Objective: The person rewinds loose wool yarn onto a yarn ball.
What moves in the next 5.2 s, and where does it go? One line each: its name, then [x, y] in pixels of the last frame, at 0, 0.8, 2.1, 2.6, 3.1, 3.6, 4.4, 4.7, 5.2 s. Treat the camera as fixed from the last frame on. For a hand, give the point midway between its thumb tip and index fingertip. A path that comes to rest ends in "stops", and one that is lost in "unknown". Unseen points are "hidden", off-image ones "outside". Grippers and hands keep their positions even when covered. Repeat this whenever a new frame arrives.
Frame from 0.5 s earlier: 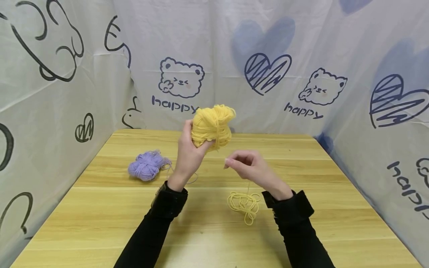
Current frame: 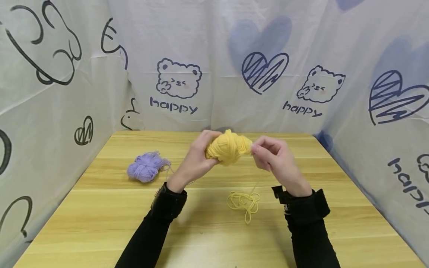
yellow yarn ball: [228, 147] [232, 153] [220, 137] [231, 157] [229, 155] [225, 142] [214, 132] [224, 143] [231, 158]
left hand: [221, 149] [224, 153] [212, 140] [222, 158] [221, 156] [216, 142] [207, 132] [214, 143] [224, 157]
right hand: [250, 152] [239, 148] [236, 160] [253, 148] [237, 151] [226, 154] [227, 160] [244, 153] [261, 143]

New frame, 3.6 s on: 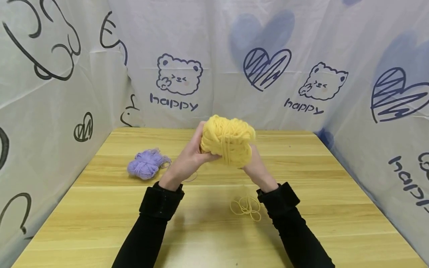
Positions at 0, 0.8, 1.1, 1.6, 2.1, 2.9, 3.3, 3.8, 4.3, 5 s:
yellow yarn ball: [228, 140] [217, 130] [226, 141] [234, 156] [234, 155] [211, 125] [215, 130] [235, 156] [236, 153] [218, 128]
left hand: [219, 140] [210, 130] [217, 141] [226, 155] [227, 155] [205, 126] [210, 132] [229, 155] [229, 153] [211, 130]
right hand: [229, 152] [230, 158] [248, 151] [265, 141] [241, 144] [218, 161] [230, 159] [258, 145] [242, 146] [221, 157]

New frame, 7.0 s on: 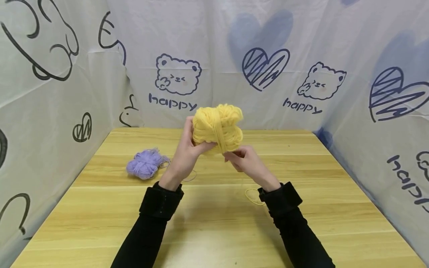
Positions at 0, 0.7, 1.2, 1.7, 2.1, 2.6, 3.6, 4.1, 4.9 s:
yellow yarn ball: [218, 129] [233, 149] [243, 160] [231, 142] [214, 126] [224, 137] [227, 138] [218, 134] [237, 147]
left hand: [210, 131] [222, 149] [228, 158] [220, 142] [206, 129] [214, 138] [216, 138] [213, 135] [226, 145]
right hand: [223, 157] [253, 148] [253, 141] unknown

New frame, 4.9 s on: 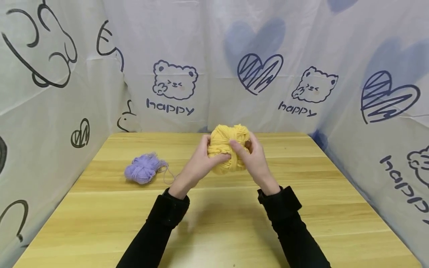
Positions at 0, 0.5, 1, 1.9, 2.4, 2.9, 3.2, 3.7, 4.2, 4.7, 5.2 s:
yellow yarn ball: [229, 147] [251, 163] [275, 174] [267, 175] stops
purple yarn ball: [144, 169] [144, 169] [144, 169] [147, 173] [176, 150] [206, 146] [180, 126] [158, 122] [198, 137] [187, 131] [210, 161]
left hand: [222, 147] [205, 149] [165, 148] [139, 167] [175, 146] [205, 139] [181, 121] [161, 117] [194, 131] [187, 127] [209, 160]
right hand: [233, 135] [254, 145] [267, 157] [273, 147] [253, 133] unknown

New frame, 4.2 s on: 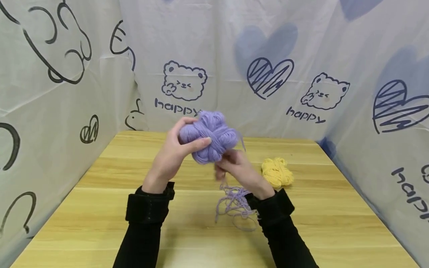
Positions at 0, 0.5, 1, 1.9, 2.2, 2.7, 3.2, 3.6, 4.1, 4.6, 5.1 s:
purple yarn ball: [208, 137] [198, 130] [219, 162] [215, 144] [204, 132] [215, 153] [225, 168] [215, 142] [219, 151] [227, 166] [214, 138]
left hand: [203, 132] [196, 128] [216, 162] [207, 142] [198, 131] [214, 154] [221, 168] [210, 141] [217, 151] [222, 166] [207, 137]
right hand: [209, 158] [223, 170] [237, 160] [226, 162] [221, 167] [237, 161] [233, 156] [229, 161] [236, 163] [233, 156] [229, 160]

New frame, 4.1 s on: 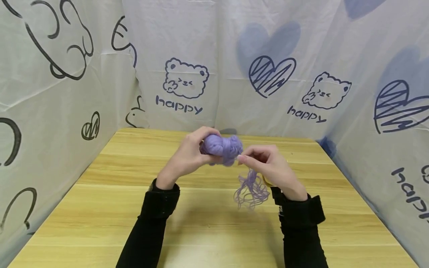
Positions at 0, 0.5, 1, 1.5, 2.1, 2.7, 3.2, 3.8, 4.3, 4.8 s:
purple yarn ball: [223, 149] [231, 165] [218, 137] [216, 136] [228, 164] [225, 147] [217, 136] [229, 166] [231, 162] [214, 133]
left hand: [219, 150] [224, 164] [210, 135] [212, 137] [225, 164] [216, 147] [214, 137] [226, 166] [224, 162] [210, 132]
right hand: [238, 161] [235, 154] [231, 158] [236, 158] [247, 148] [233, 157] [235, 162] [248, 150] [233, 155] [229, 160]

